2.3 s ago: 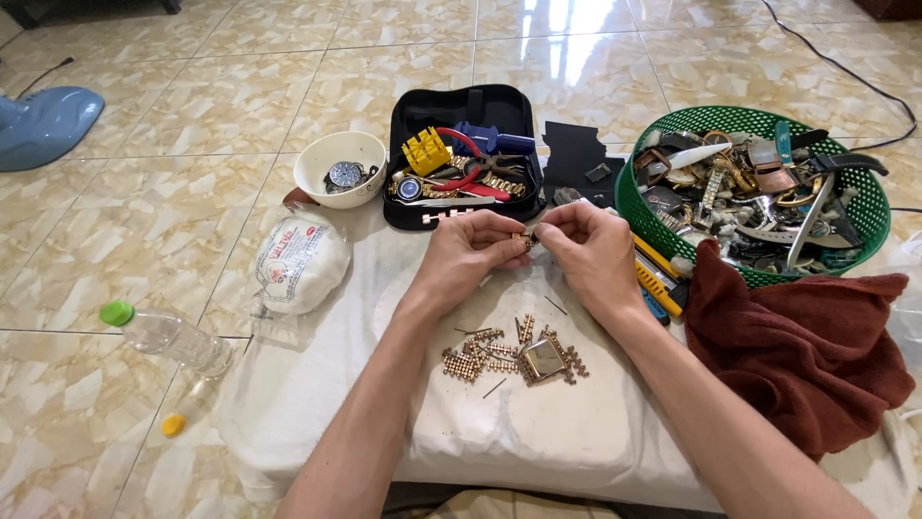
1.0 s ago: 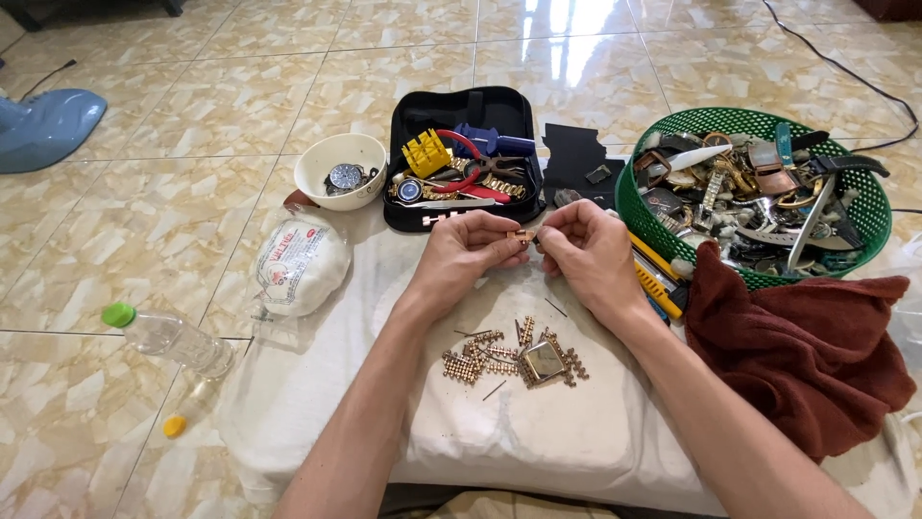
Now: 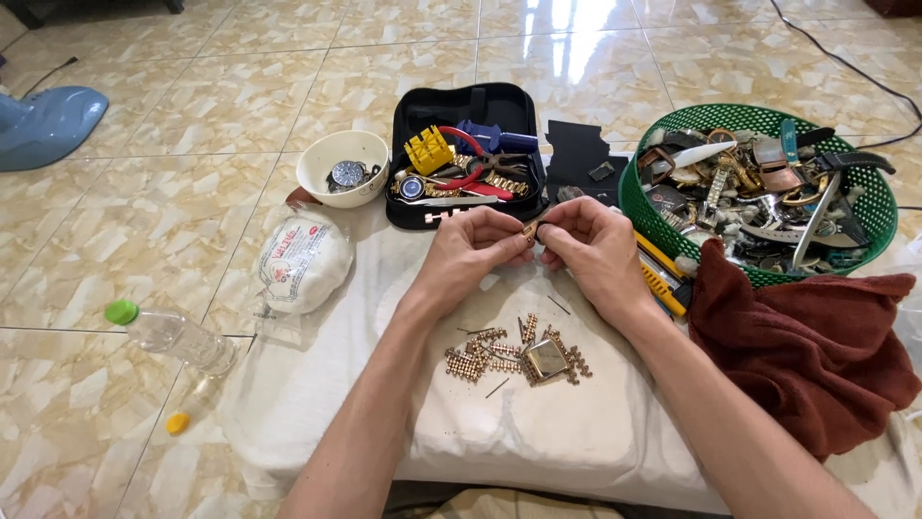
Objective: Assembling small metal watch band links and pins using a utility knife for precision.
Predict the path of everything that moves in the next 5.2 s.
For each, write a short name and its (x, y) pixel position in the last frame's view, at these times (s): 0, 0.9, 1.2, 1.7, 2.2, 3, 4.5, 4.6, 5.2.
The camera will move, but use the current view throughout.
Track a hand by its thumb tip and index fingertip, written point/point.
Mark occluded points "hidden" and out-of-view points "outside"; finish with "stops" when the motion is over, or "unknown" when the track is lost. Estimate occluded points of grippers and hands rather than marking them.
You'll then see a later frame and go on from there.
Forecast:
left hand: (525, 242)/(522, 227) (535, 258)/(535, 211) (532, 255)/(533, 218) (532, 262)/(529, 218) (534, 258)/(531, 217) (524, 249)/(528, 214) (533, 255)/(535, 219) stops

